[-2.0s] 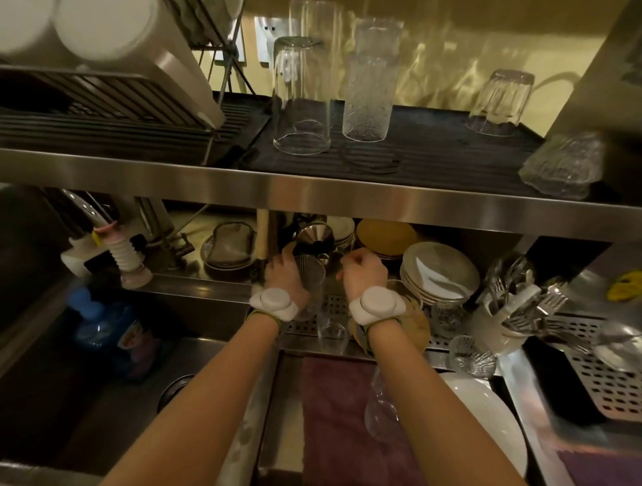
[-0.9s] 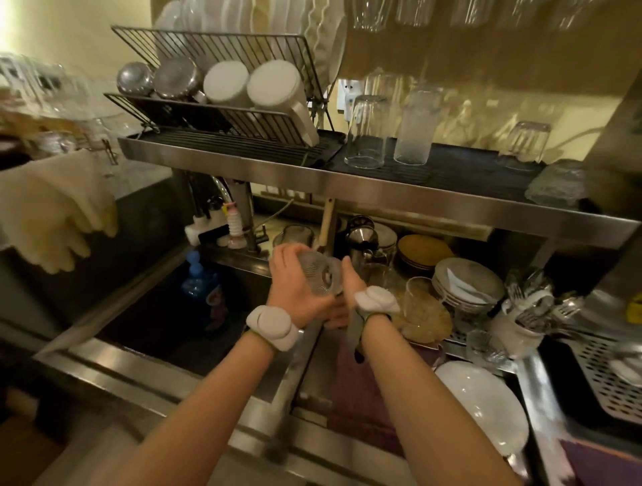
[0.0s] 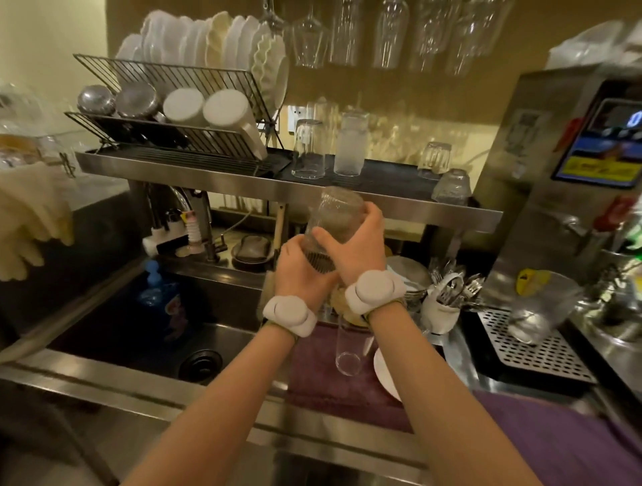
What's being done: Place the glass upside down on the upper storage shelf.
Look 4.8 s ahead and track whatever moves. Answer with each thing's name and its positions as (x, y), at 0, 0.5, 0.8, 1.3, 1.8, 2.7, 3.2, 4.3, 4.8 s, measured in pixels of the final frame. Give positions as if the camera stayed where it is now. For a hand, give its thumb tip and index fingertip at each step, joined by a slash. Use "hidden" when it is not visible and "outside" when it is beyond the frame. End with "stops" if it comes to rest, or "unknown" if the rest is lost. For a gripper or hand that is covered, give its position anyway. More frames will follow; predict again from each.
tall ribbed glass: (332, 224) (357, 144) (365, 131) (349, 143) (347, 149) stops
tall clear glass: (352, 346) (352, 346) (352, 346) (352, 346) (352, 346) (352, 346) (352, 346) (352, 346) (363, 337)
left hand: (346, 265)/(307, 237) (363, 189)/(326, 158) (349, 178)/(332, 139) (323, 161)/(328, 158) (325, 168)/(327, 168) (325, 170)/(327, 174) (326, 171)/(323, 151) (381, 343)/(348, 288) (378, 337)/(358, 279)
right hand: (314, 225)/(360, 198) (330, 163)/(377, 136) (343, 139)/(385, 119) (331, 152)/(366, 136) (328, 159)/(363, 142) (328, 161)/(372, 143) (363, 168)/(369, 165) (394, 321)/(391, 327) (380, 341)/(381, 343)

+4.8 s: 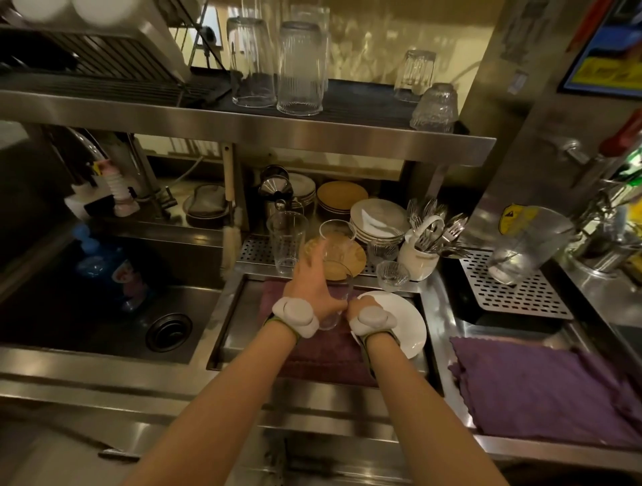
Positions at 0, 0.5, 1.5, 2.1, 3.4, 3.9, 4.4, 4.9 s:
tall clear glass: (334, 298) (319, 255) (367, 58) (381, 14) (356, 59) stops
left hand: (349, 298)/(324, 235) (346, 278)/(301, 210) (364, 122)/(331, 86) (376, 69)/(347, 28) (353, 98)/(345, 92) (354, 97)/(346, 92) (347, 82)/(349, 79) (331, 113)/(340, 107)
right hand: (352, 300)/(354, 301) (338, 229)/(353, 251) (333, 111)/(387, 54) (349, 40)/(395, 15) (338, 70)/(373, 62) (350, 50)/(385, 47) outside/(369, 14) (361, 87)/(351, 103)

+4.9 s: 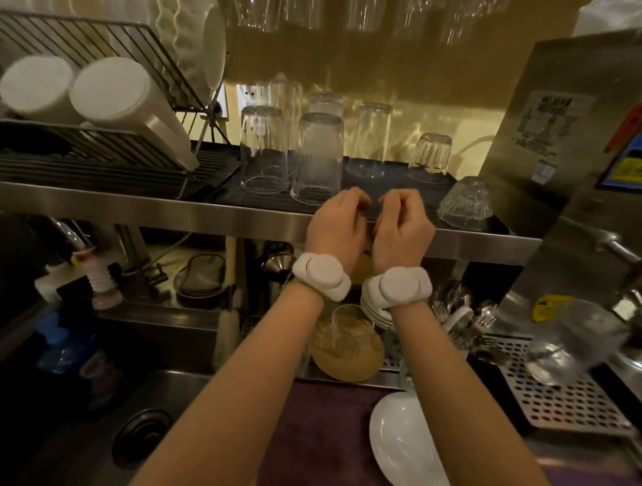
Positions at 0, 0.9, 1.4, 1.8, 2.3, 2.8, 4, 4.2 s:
tall clear glass: hidden (306, 322) (298, 327) (275, 318) (303, 325) (345, 277) (381, 144) (375, 146)
left hand: (357, 210)/(367, 204) (330, 328)/(287, 293) (316, 331)/(283, 284) (299, 328)/(244, 282) (310, 366)/(265, 334) (350, 337)/(314, 307) (355, 188)/(354, 166) (355, 190)/(353, 167)
right hand: (394, 188)/(381, 203) (333, 329)/(325, 349) unknown

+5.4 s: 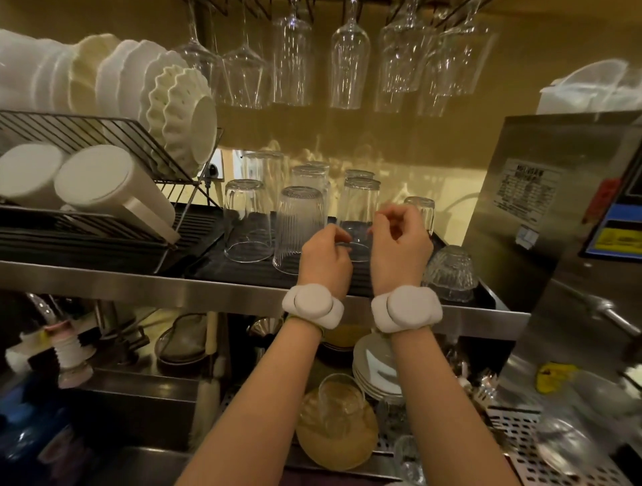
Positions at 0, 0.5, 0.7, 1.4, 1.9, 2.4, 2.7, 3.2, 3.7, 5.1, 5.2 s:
short faceted glass: (341, 403) (341, 403) (341, 403) (341, 403) (343, 398) (347, 404) (354, 395) (353, 363) (377, 358) (419, 223) (419, 228)
left hand: (333, 244)/(348, 241) (339, 315)/(358, 290) (338, 355)/(353, 309) (363, 409)/(330, 359) (364, 413)/(335, 358) (367, 434)/(336, 372) (362, 436)/(329, 382) (367, 411)/(326, 350) (404, 409)/(344, 342) (411, 258)/(397, 240) (414, 262)/(397, 242)
right hand: (379, 213)/(375, 213) (368, 350)/(364, 348) (366, 387)/(360, 378) (369, 412)/(368, 401) (372, 411)/(369, 423) (366, 379)/(385, 406) (340, 389)/(393, 383) (323, 383)/(369, 330) (339, 394)/(372, 310) (403, 229)/(428, 200) (402, 229)/(431, 210)

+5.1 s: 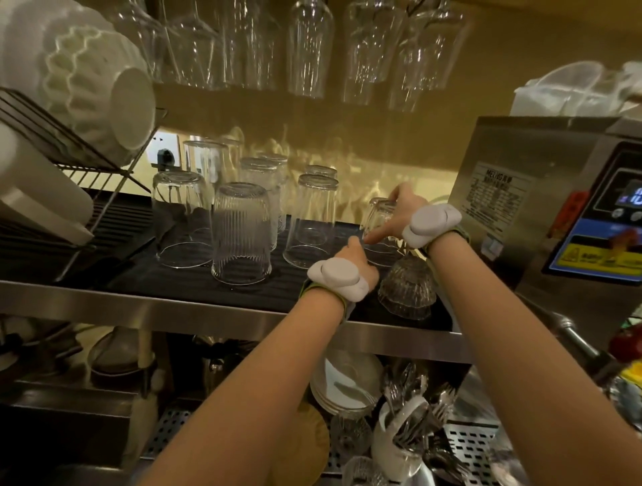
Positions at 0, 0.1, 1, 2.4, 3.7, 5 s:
small fluted glass cup: (363, 473) (363, 473) (363, 473) (363, 473) outside (325, 412)
left hand: (370, 268)/(356, 246) (372, 272)/(357, 248) (371, 275)/(359, 256) (355, 394)/(369, 382) outside/(371, 431) (333, 454)/(300, 389)
right hand: (362, 236)/(392, 204) (362, 235)/(395, 215) (366, 237)/(400, 206) (391, 365)/(381, 387) outside (294, 446)/(324, 388)

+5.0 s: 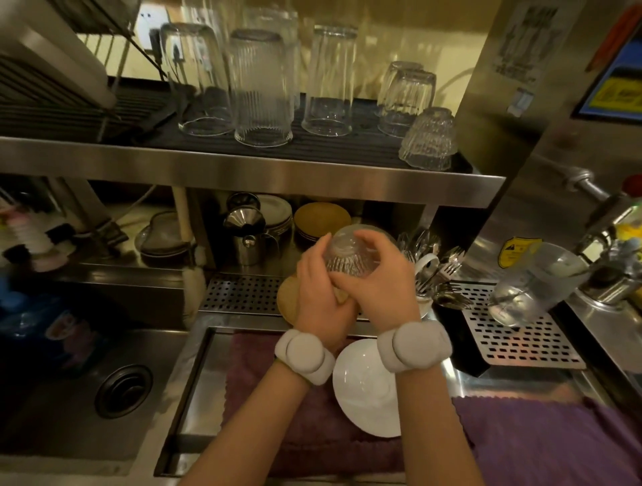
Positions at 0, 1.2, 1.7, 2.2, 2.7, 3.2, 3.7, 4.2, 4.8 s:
small fluted glass cup: (351, 253) (378, 130) (379, 136) (376, 131) (370, 139) stops
small fluted glass cup: (369, 290) (369, 290) (369, 290) (369, 290) (369, 290) (369, 290) (369, 290) (371, 292) (326, 305)
left hand: (359, 281)/(329, 235) (402, 143)/(368, 105) (396, 152)/(363, 117) (404, 146)/(357, 105) (364, 225)/(378, 219) (378, 301)/(354, 266) (380, 300)/(360, 262) (382, 307)/(363, 267) (349, 322)/(323, 285)
right hand: (328, 274)/(350, 232) (417, 126)/(428, 94) (417, 137)/(432, 101) (431, 121)/(444, 91) (414, 216)/(403, 214) (393, 296)/(387, 293) (394, 307)/(386, 304) (394, 309)/(386, 309) (332, 289)/(335, 299)

